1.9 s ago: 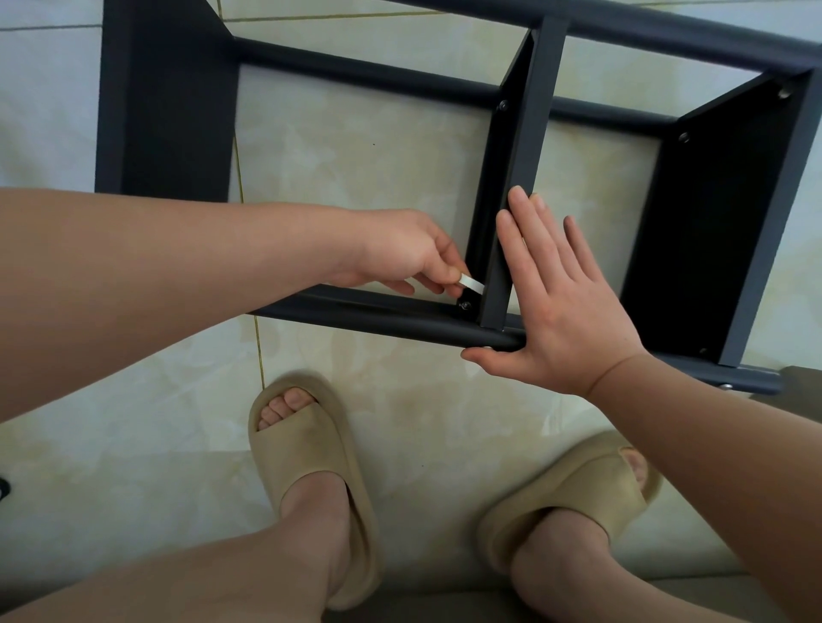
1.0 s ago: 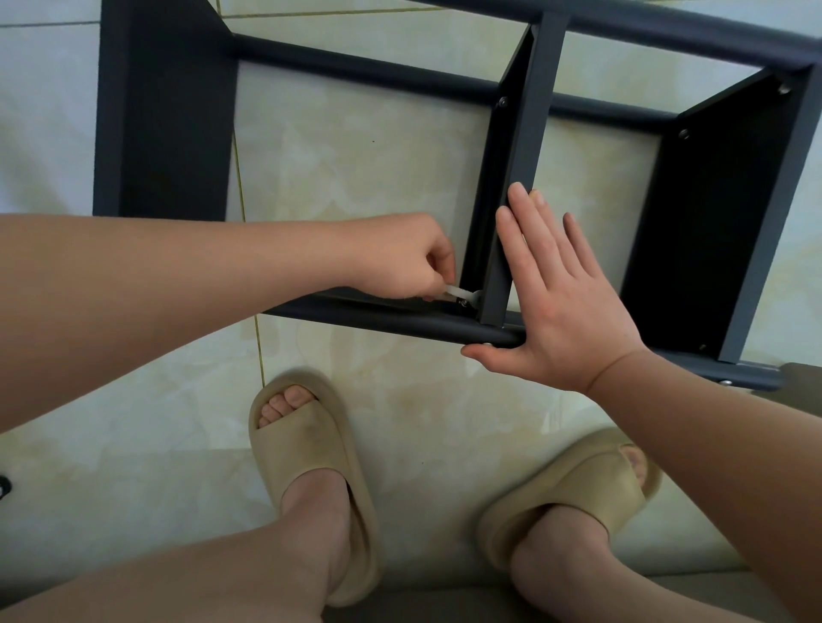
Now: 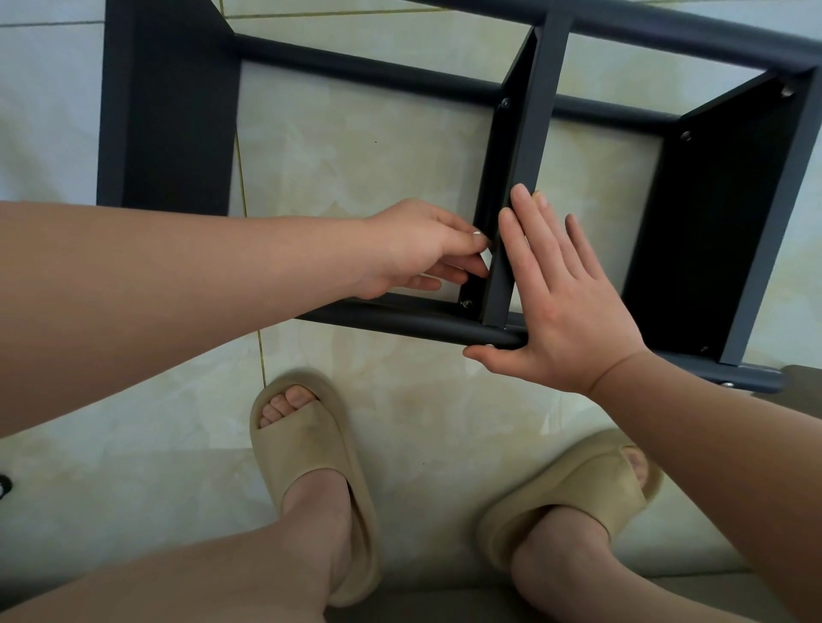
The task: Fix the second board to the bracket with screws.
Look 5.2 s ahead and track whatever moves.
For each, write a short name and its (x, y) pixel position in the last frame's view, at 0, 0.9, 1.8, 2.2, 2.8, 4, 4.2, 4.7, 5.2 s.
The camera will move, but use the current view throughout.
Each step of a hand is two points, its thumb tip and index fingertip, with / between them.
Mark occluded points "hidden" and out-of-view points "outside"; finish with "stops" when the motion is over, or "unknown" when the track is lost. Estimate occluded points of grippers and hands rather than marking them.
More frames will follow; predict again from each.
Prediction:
small silver wrench: (484, 254) (478, 271) (468, 284) (466, 294) (474, 290) (487, 257) (485, 268) (480, 268) (478, 273)
left hand: (489, 238)/(486, 246) (475, 258)/(477, 266) (452, 278)/(463, 287) (448, 294)/(457, 306) (463, 285)/(475, 288) (487, 238)/(489, 247) (488, 249)/(489, 260) (477, 251)/(478, 264) (473, 256)/(477, 271)

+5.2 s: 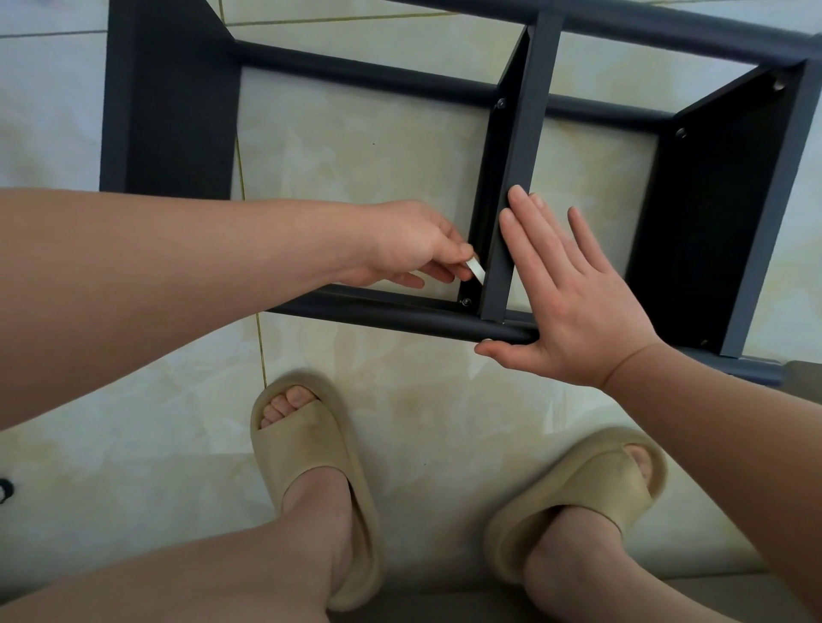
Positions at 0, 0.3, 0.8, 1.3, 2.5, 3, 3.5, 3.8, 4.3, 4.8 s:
small silver wrench: (475, 268) (469, 275) (466, 292) (473, 274) (485, 253) (481, 264) (477, 268) (473, 273) (467, 281) (462, 289)
left hand: (470, 252)/(475, 266) (459, 261)/(463, 273) (446, 293)/(450, 302) (462, 262)/(475, 268) (486, 238)/(489, 249) (480, 249)/(483, 262) (471, 256)/(479, 268) (464, 261)/(471, 272) (450, 273)/(460, 282) (436, 283)/(441, 296)

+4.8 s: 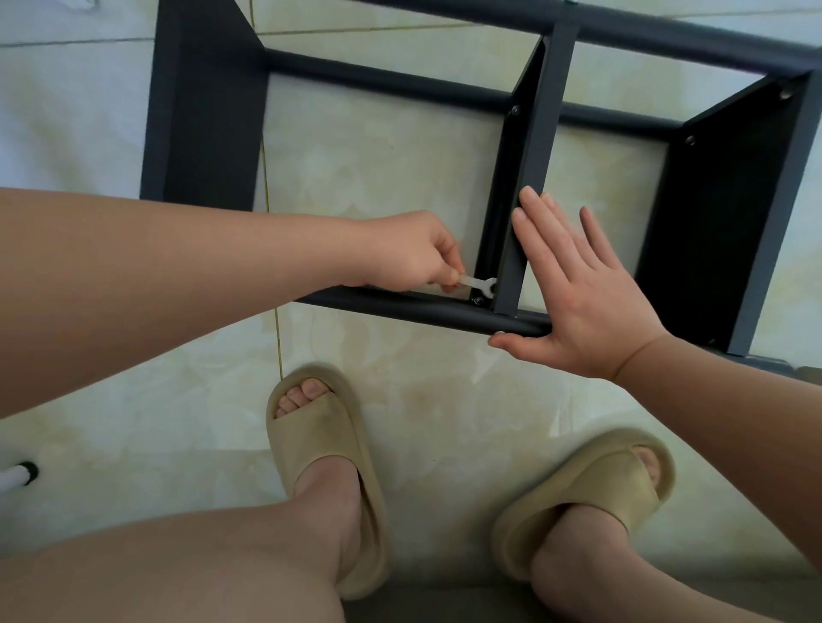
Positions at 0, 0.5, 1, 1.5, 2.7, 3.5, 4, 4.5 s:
black metal shelf rack: (506, 182) (493, 194) (490, 198) (531, 222) (509, 437) (494, 358) (501, 388) (511, 373)
small silver wrench: (475, 284) outside outside outside (491, 478) (505, 422) (518, 436) (531, 409)
left hand: (450, 278)/(455, 290) outside outside outside/(485, 15) (430, 466)/(440, 466) (487, 394)/(510, 421) (496, 423)/(509, 435) (540, 387)/(525, 387)
right hand: (487, 330)/(521, 211) (606, 115)/outside (643, 25)/(644, 17) (759, 141)/(767, 98) (648, 608)/(674, 455) (507, 555)/(562, 314) (497, 589)/(587, 351) (534, 569)/(614, 345)

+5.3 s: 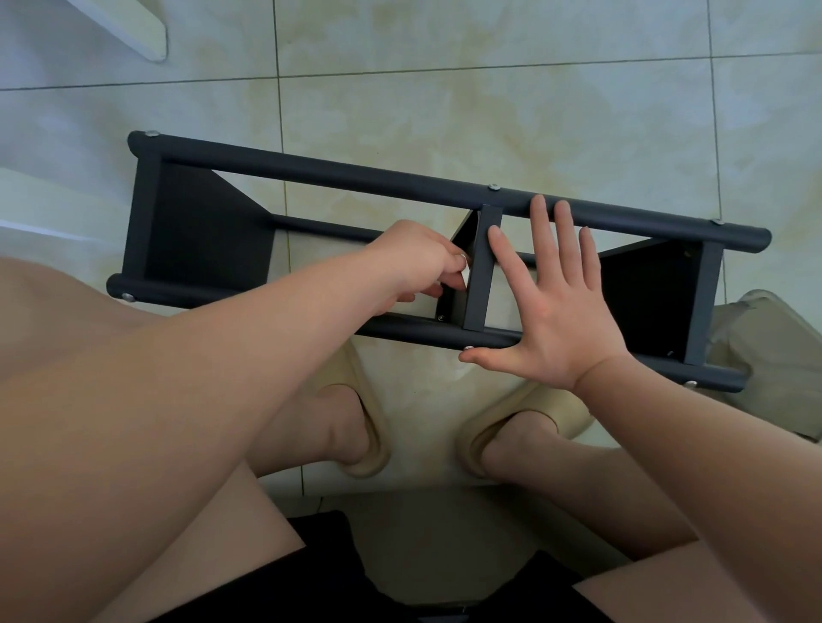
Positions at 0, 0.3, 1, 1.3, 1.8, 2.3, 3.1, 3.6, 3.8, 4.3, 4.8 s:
small silver wrench: (465, 272) (465, 271) (458, 286) (457, 290) (451, 297) (449, 308) (459, 284) (461, 270) (461, 279) (462, 283) (460, 287)
left hand: (464, 255)/(469, 259) (457, 252)/(464, 260) (446, 267)/(458, 278) (440, 274)/(453, 289) (430, 288)/(441, 305) (434, 311)/(442, 316) (456, 261)/(463, 267) (451, 255)/(465, 258) (448, 264)/(463, 269) (454, 268)/(460, 275) (444, 274)/(459, 283)

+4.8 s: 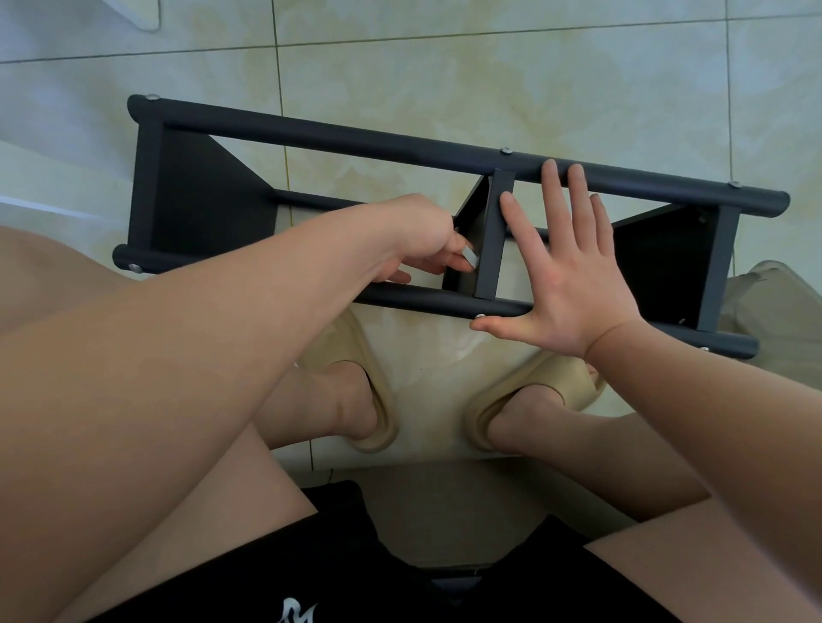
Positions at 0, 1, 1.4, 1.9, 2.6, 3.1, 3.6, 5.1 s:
small silver wrench: (470, 257) (463, 270) (462, 277) (467, 252) (469, 246) (472, 256) (473, 249) (461, 272)
left hand: (454, 243)/(469, 253) (445, 270)/(456, 281) (444, 279)/(456, 288) (458, 243)/(457, 254) (471, 225)/(473, 225) (474, 233)/(471, 242) (471, 233)/(468, 244) (445, 270)/(453, 283)

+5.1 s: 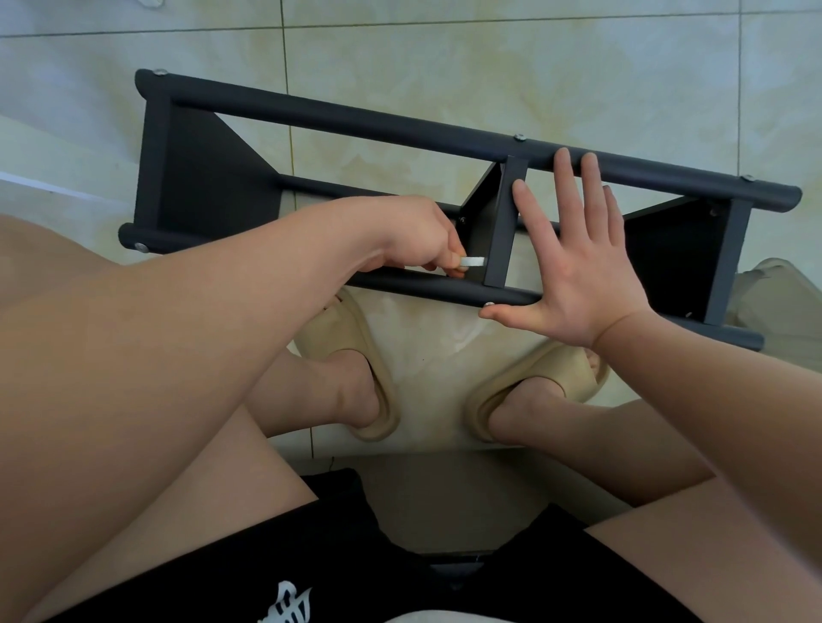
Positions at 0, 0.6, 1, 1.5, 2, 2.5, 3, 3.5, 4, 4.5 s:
black metal shelf rack: (466, 208) (466, 208) (466, 207) (466, 207) (466, 206) (466, 207) (467, 206) (466, 206) (467, 201) (442, 113)
small silver wrench: (470, 261) (462, 248) (478, 249) (481, 231) (481, 239) (483, 237) (477, 240) (473, 251) (469, 254) (439, 61)
left hand: (454, 259)/(462, 271) (439, 240)/(452, 253) (477, 226)/(483, 233) (475, 205)/(486, 208) (478, 213)/(481, 224) (480, 218)/(483, 228) (465, 226)/(473, 237) (454, 241)/(465, 256) (450, 255)/(462, 263) (394, 74)/(406, 65)
right hand: (478, 299)/(524, 179) (477, 299)/(523, 180) (478, 300)/(522, 181) (478, 298)/(523, 179) (479, 298)/(523, 179) (477, 298)/(522, 180) (478, 298)/(522, 179) (478, 299)/(522, 179) (479, 291)/(521, 171) (484, 161)/(508, 41)

